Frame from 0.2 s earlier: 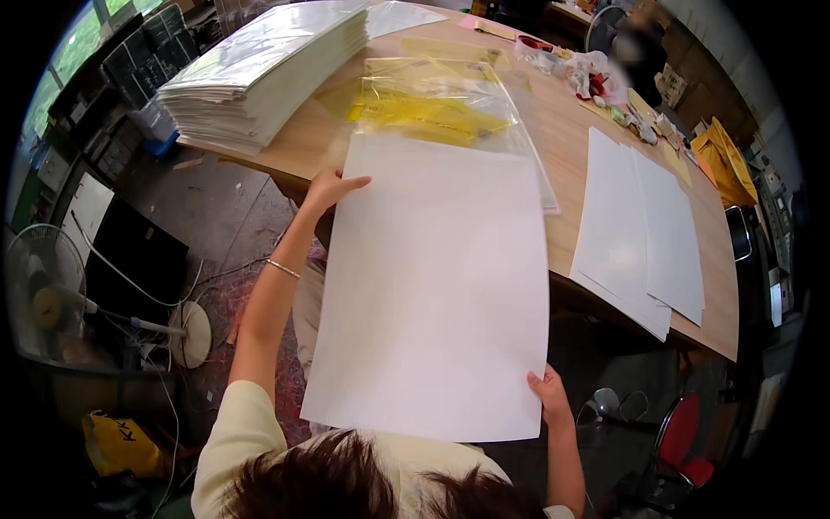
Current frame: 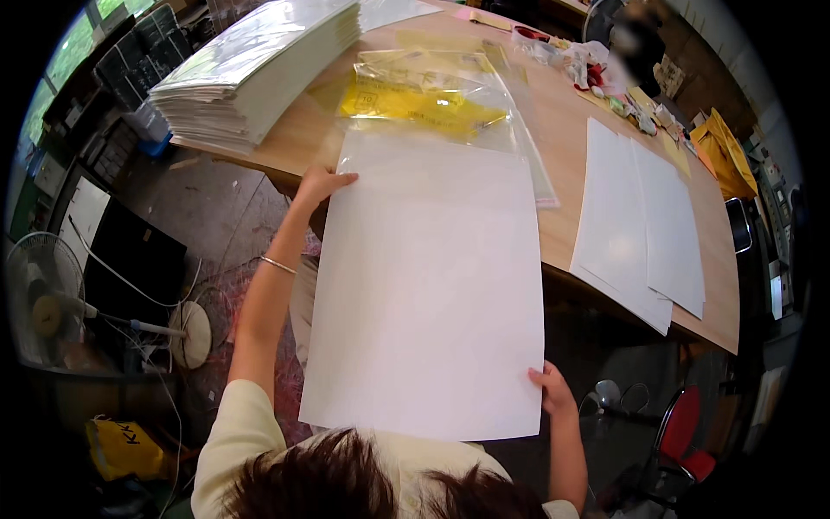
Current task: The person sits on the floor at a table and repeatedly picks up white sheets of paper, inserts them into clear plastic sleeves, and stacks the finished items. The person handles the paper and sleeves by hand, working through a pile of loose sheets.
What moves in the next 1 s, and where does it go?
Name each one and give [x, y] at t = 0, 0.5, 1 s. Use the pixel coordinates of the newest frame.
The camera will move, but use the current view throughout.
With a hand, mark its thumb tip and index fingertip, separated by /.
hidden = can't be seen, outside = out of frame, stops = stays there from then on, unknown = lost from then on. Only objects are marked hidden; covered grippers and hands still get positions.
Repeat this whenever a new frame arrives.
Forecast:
large white paper sheet: [429, 282] [434, 271] [419, 297]
clear plastic sleeve with yellow print: [431, 117] [429, 117] [424, 137]
left hand: [353, 178]/[343, 184] [327, 158]/[335, 168] [326, 212]/[341, 225]
right hand: [528, 366]/[519, 357] [548, 349]/[543, 327] [521, 367]/[516, 349]

